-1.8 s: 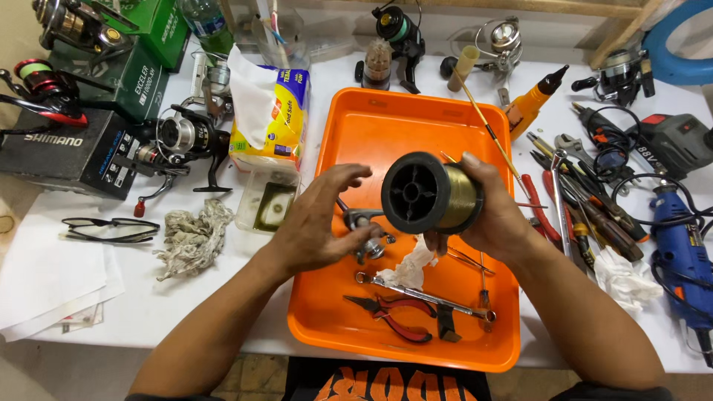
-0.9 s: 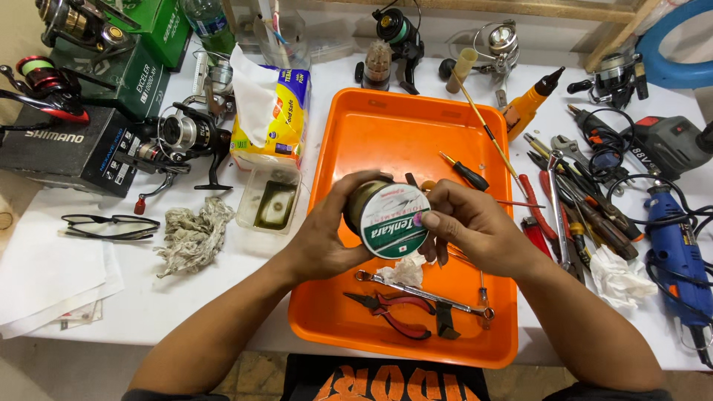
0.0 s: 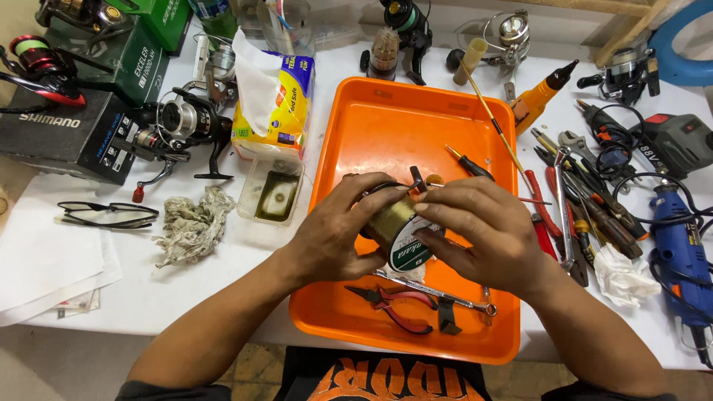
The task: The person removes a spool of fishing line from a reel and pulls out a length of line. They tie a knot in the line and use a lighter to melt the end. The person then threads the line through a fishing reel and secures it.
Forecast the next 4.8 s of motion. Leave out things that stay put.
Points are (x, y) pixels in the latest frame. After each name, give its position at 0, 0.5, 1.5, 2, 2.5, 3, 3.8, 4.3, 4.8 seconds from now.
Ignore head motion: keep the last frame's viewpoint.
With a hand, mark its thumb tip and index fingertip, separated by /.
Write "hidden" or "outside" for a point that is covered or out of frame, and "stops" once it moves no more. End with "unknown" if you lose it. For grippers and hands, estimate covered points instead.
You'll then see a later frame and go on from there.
spool of fishing line with green and white label: (398, 226) (399, 247) (365, 164) (481, 189) (526, 187) (509, 187) (393, 201) (400, 212) (400, 212)
small silver spinning reel: (390, 200) (390, 200) (390, 200) (390, 200) (390, 200) (396, 193) (349, 195) (358, 231) (360, 254)
left hand: (392, 244)/(407, 189) (394, 264)/(411, 211) (368, 203)/(351, 139) (479, 216)/(480, 159) (433, 172)/(423, 140) (398, 178)/(388, 180) (351, 181)/(345, 184) (366, 223)/(368, 217) (361, 246)/(356, 237)
right hand: (412, 228)/(413, 207) (432, 229)/(428, 222) (659, 181)/(650, 179) (477, 235)/(526, 142) (507, 207)/(547, 150) (486, 213)/(524, 139) (376, 229)/(390, 167) (469, 171)/(445, 157) (501, 188)/(461, 141)

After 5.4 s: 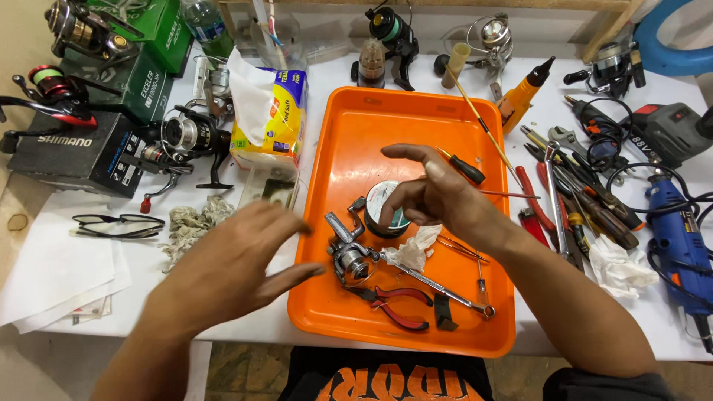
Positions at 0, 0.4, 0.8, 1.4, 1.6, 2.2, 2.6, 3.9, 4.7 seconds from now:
left hand: (321, 273)/(308, 240) (389, 197)/(387, 201) (363, 174)/(369, 179) (365, 186)/(369, 190) (365, 193)/(369, 204) (372, 195)/(374, 154) (384, 205)/(392, 173) (393, 213)/(397, 213) (393, 216)/(396, 216)
right hand: (429, 167)/(385, 159) (414, 200)/(398, 157) (395, 208)/(390, 202) (428, 191)/(423, 183) (404, 205)/(400, 201) (405, 213)/(402, 181) (408, 202)/(404, 200) (404, 206)/(396, 202) (403, 211)/(405, 202)

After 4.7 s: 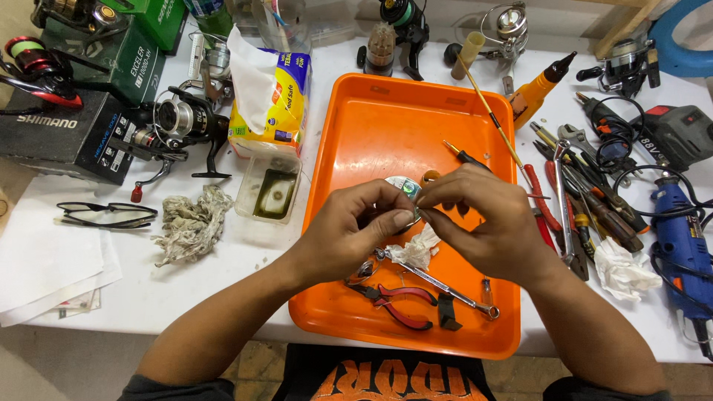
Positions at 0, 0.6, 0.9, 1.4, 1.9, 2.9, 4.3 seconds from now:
left hand: (409, 218)/(411, 218) (413, 213)/(410, 217) (384, 187)/(391, 184) (412, 209)/(412, 201) (419, 228)/(425, 222) (398, 199)/(399, 188) (404, 201)/(411, 200)
right hand: (420, 214)/(422, 204) (452, 187)/(454, 181) (409, 203)/(405, 175) (419, 205)/(412, 194) (415, 245)/(420, 245) (427, 201)/(425, 190) (414, 213)/(420, 203)

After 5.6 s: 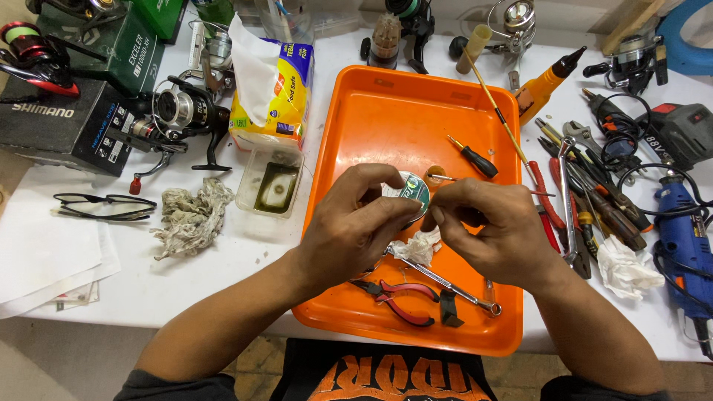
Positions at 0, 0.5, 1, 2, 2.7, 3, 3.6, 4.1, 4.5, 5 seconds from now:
left hand: (412, 207)/(419, 204) (408, 225)/(415, 226) (421, 225)/(412, 226) (413, 228)/(409, 232) (413, 217)/(418, 218) (417, 218)/(419, 220) (413, 215)/(418, 220) (415, 220)/(422, 206) (407, 213)/(417, 198) (414, 217)/(421, 205)
right hand: (435, 211)/(425, 205) (434, 220)/(428, 223) (449, 232)/(460, 223) (428, 212)/(420, 211) (413, 230)/(412, 227) (414, 227)/(411, 225) (407, 232)/(403, 235) (422, 208)/(425, 209) (426, 203)/(426, 214) (426, 206)/(427, 215)

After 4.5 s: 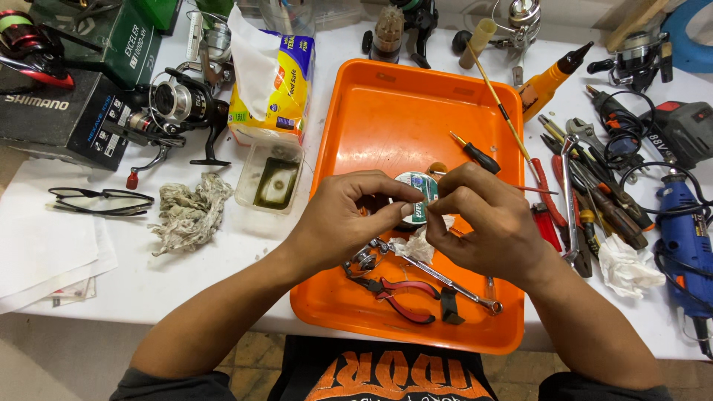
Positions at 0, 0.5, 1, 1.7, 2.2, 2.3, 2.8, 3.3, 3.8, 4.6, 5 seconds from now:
left hand: (410, 210)/(420, 195) (416, 215)/(424, 202) (407, 208)/(411, 197) (395, 191)/(401, 185) (388, 201)/(390, 202) (378, 199)/(386, 204) (351, 186)/(343, 178) (380, 166)/(346, 170) (410, 199)/(379, 209) (406, 203)/(377, 196) (397, 194)/(372, 188)
right hand: (429, 200)/(429, 212) (429, 203)/(430, 212) (425, 204)/(428, 208) (439, 182)/(440, 181) (434, 182)/(453, 200) (434, 181)/(460, 206) (437, 171)/(470, 204) (430, 185)/(432, 204) (420, 209)/(421, 152) (437, 199)/(433, 194) (441, 189)/(437, 196)

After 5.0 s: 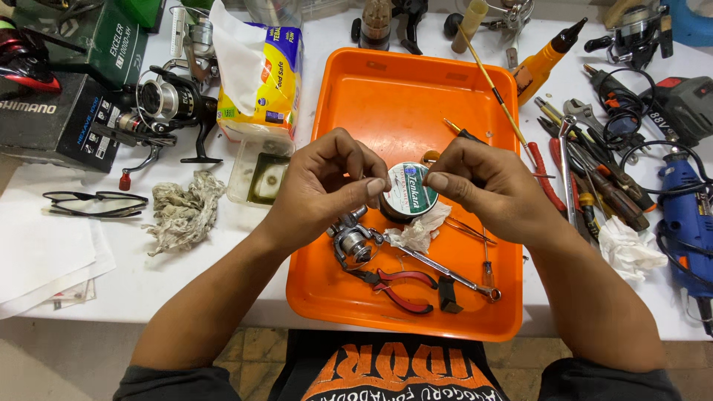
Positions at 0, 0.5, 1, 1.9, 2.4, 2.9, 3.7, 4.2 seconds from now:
left hand: (383, 184)/(357, 179) (391, 183)/(367, 188) (402, 195)/(380, 195) (403, 194)/(406, 175) (380, 193)/(408, 166) (405, 205)/(407, 194) (407, 213)/(414, 192) (403, 203)/(405, 196)
right hand: (429, 177)/(427, 184) (408, 207)/(408, 214) (400, 203)/(406, 169) (421, 177)/(415, 180) (419, 202)/(416, 202) (425, 200)/(415, 200) (418, 196)/(419, 195) (418, 191)/(418, 199)

